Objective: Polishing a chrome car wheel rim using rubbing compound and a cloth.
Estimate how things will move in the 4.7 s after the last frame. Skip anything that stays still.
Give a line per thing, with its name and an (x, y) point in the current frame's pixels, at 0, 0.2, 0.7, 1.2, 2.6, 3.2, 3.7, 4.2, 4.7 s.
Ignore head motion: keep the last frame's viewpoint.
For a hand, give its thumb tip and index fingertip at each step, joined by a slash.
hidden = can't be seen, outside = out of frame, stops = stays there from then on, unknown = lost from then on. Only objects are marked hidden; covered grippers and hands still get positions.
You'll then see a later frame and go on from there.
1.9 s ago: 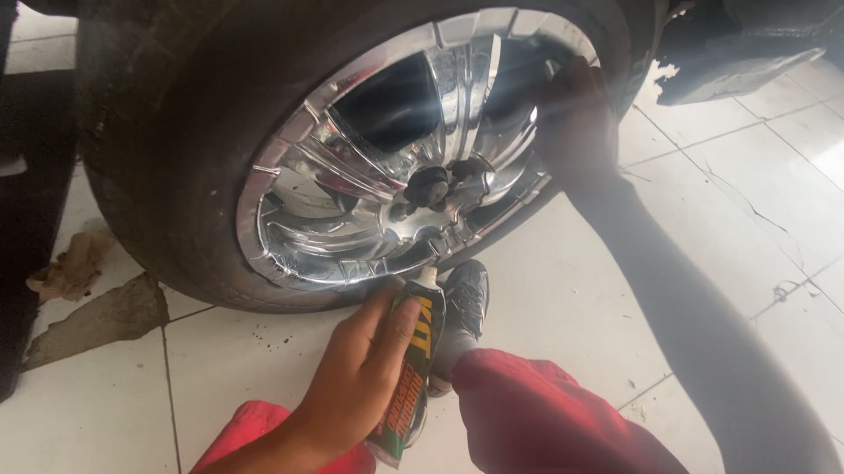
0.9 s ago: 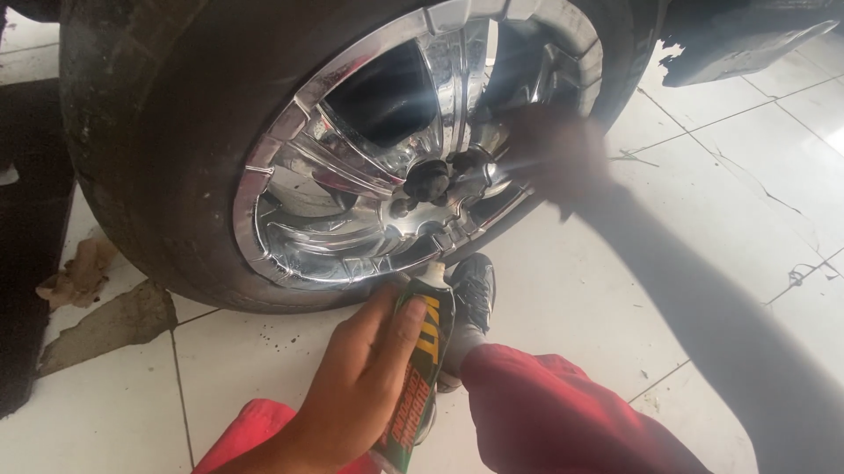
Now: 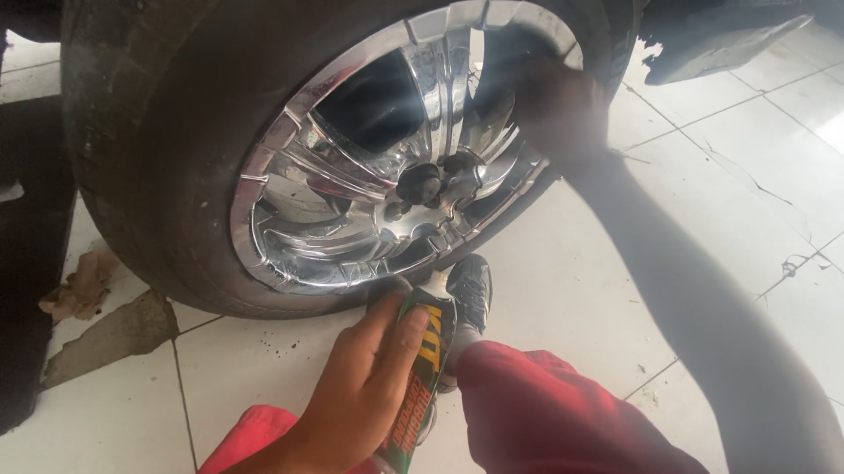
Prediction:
green KIT rubbing compound tube: (421, 375) (418, 368) (435, 390) (409, 338) (433, 357) (442, 289) (445, 310) (473, 280) (516, 230)
small dirty polishing cloth: (533, 82) (504, 155) (520, 90) (509, 111) (503, 142) (502, 125) (538, 117) (510, 120) (496, 123)
left hand: (419, 317)/(438, 312) (418, 312)/(434, 314) (429, 353)/(444, 348) (401, 305)/(421, 300) (430, 328)/(446, 315) (427, 250)/(446, 253) (434, 271)/(456, 281) (466, 240)/(479, 236) (518, 195)/(524, 204)
right hand: (522, 92)/(519, 89) (488, 166)/(480, 133) (511, 93)/(510, 99) (502, 119)/(499, 106) (481, 169)/(476, 121) (498, 130)/(490, 119) (533, 142)/(524, 110) (503, 120)/(488, 110) (526, 166)/(487, 123)

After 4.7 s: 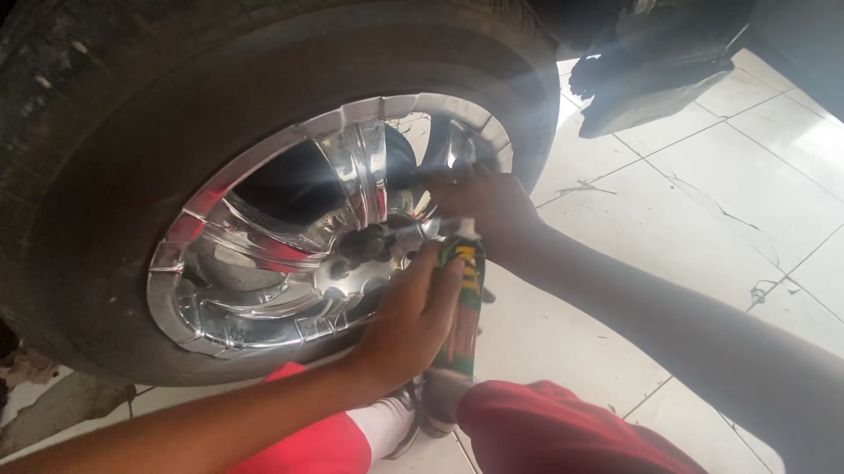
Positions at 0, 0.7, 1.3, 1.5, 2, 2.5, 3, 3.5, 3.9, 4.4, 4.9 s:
green KIT rubbing compound tube: (462, 303) (425, 312) (422, 312) (430, 317) (431, 321) (428, 319) (433, 315) (427, 306) (429, 311) (427, 307) (424, 318)
small dirty polishing cloth: (442, 184) (467, 155) (431, 209) (457, 155) (463, 145) (471, 148) (470, 165) (441, 193) (450, 189) (497, 217) (479, 144)
left hand: (460, 269)/(469, 273) (420, 280)/(432, 285) (415, 276)/(436, 291) (421, 283)/(436, 292) (423, 287)/(437, 298) (421, 284)/(435, 293) (423, 281)/(432, 287) (419, 271)/(437, 286) (417, 272)/(441, 289) (417, 269)/(436, 271) (418, 281)/(432, 292)
right hand: (476, 224)/(432, 185) (467, 150)/(468, 146) (436, 209)/(420, 179) (451, 167)/(443, 157) (453, 159)/(452, 151) (469, 145)/(472, 146) (469, 150)/(469, 148) (447, 211)/(443, 182) (451, 180)/(443, 164) (510, 182)/(503, 170) (486, 152)/(479, 126)

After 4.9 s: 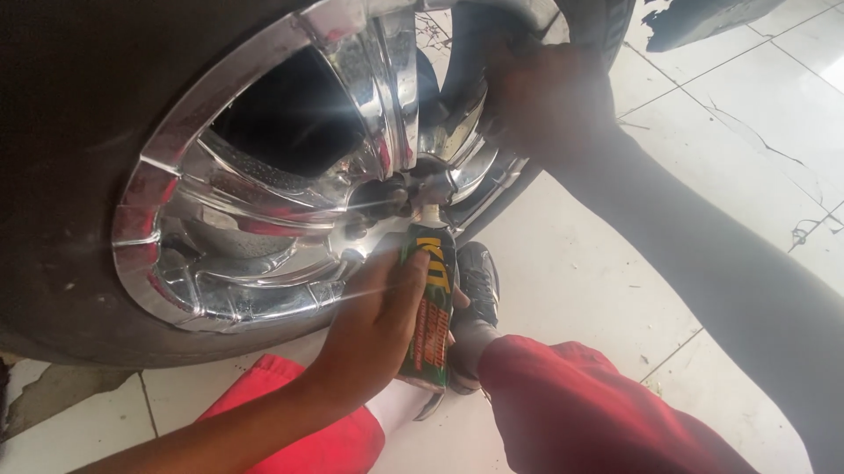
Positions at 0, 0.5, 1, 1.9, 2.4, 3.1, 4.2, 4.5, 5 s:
small dirty polishing cloth: (501, 79) (480, 130) (515, 91) (507, 63) (502, 137) (473, 137) (487, 268) (492, 288) (493, 293)
left hand: (421, 261)/(440, 270) (417, 257)/(440, 268) (421, 257)/(445, 283) (418, 253)/(437, 274) (417, 253)/(437, 258) (411, 255)/(432, 243) (433, 266)/(444, 272) (439, 275)/(447, 282) (434, 284)/(447, 269)
right hand: (509, 89)/(502, 55) (461, 111)/(455, 107) (526, 80)/(521, 50) (516, 75)/(502, 38) (501, 94)/(498, 66) (456, 156)/(451, 118) (495, 223)/(492, 202) (493, 237)/(474, 222) (503, 239)/(473, 236)

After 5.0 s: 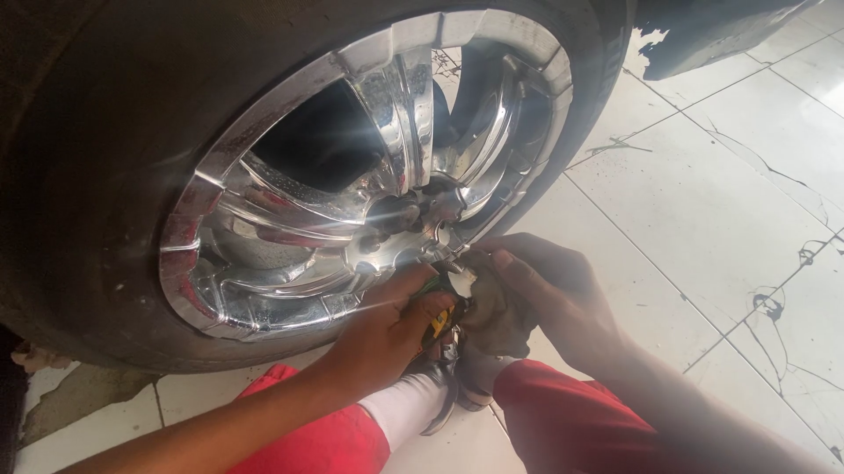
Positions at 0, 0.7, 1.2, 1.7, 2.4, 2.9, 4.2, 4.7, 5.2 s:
green KIT rubbing compound tube: (440, 312) (443, 313) (435, 311) (422, 300) (419, 296) (422, 293) (408, 288) (396, 283) (385, 277)
small dirty polishing cloth: (494, 305) (499, 312) (497, 311) (488, 287) (456, 168) (454, 161) (456, 183) (462, 192) (454, 195)
left hand: (440, 297)/(452, 284) (445, 304)/(444, 278) (441, 295)/(435, 280) (428, 277)/(433, 289) (430, 272)/(432, 284) (434, 267)/(438, 272) (416, 252)/(424, 266) (400, 243)/(407, 254) (387, 232)/(391, 241)
right hand: (504, 255)/(476, 253) (503, 264)/(474, 266) (497, 265)/(474, 262) (511, 234)/(482, 237) (459, 171)/(459, 157) (459, 168)/(452, 144) (463, 189)/(457, 167) (465, 187)/(463, 166) (458, 191)/(453, 172)

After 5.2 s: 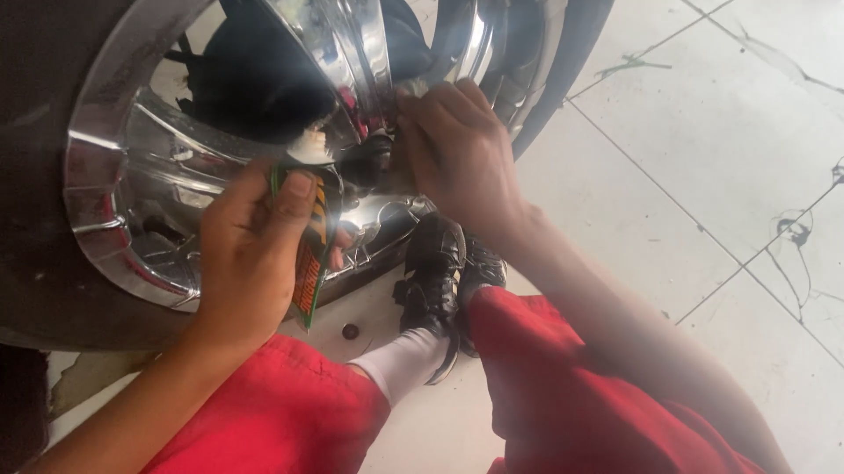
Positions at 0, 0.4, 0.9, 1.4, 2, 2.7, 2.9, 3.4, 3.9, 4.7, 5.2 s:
green KIT rubbing compound tube: (314, 234) (310, 241) (307, 241) (360, 248) (366, 244) (374, 249) (348, 246) (341, 244) (318, 244) (317, 228) (280, 228)
small dirty polishing cloth: (406, 129) (401, 136) (411, 117) (392, 116) (415, 140) (388, 103) (415, 102) (409, 106) (419, 106) (418, 100) (411, 91)
left hand: (303, 180)/(323, 191) (301, 189)/(324, 201) (294, 194)/(321, 202) (363, 202)/(379, 213) (371, 197)/(388, 209) (379, 201)/(399, 204) (347, 203)/(361, 219) (336, 195)/(351, 211) (308, 193)/(333, 208) (307, 178)/(326, 193) (261, 180)/(294, 185)
right hand: (410, 125)/(400, 100) (400, 125)/(395, 102) (426, 114)/(420, 102) (401, 153)/(394, 94) (430, 187)/(410, 167) (407, 153)/(384, 78) (418, 131)/(419, 59) (412, 111)/(405, 68) (431, 108)/(416, 79) (428, 109)/(423, 63) (420, 108)/(407, 42)

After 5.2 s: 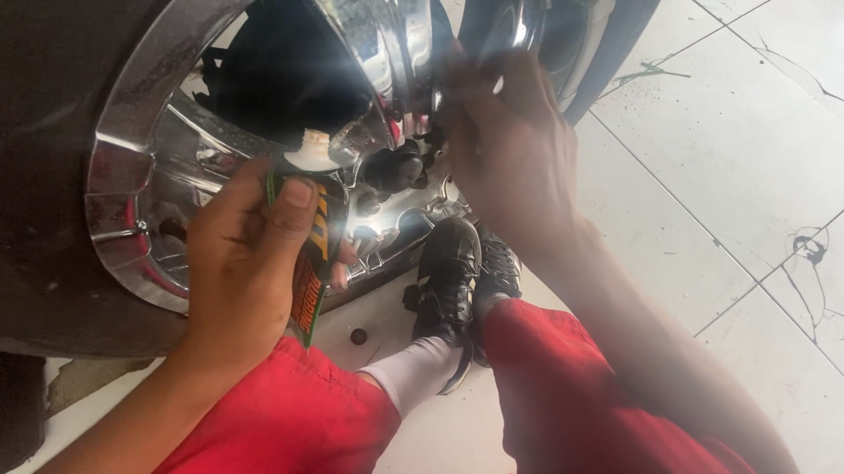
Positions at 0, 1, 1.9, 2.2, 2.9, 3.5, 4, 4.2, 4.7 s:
green KIT rubbing compound tube: (314, 240) (322, 241) (338, 257) (344, 253) (328, 252) (330, 253) (335, 248) (334, 245) (341, 245)
small dirty polishing cloth: (451, 99) (444, 112) (439, 135) (433, 125) (439, 133) (440, 141) (445, 129) (450, 124) (453, 128)
left hand: (300, 190)/(328, 193) (310, 185)/(335, 186) (334, 198)/(355, 205) (344, 196)/(363, 206) (321, 196)/(340, 212) (325, 197)/(348, 200) (327, 192)/(345, 208) (321, 192)/(347, 195) (333, 191)/(352, 202)
right hand: (459, 116)/(453, 47) (464, 114)/(441, 90) (452, 125)/(446, 92) (439, 139)/(441, 115) (451, 138)/(442, 117) (464, 129)/(439, 74) (474, 144)/(450, 108) (461, 150)/(449, 107) (457, 144)/(445, 106)

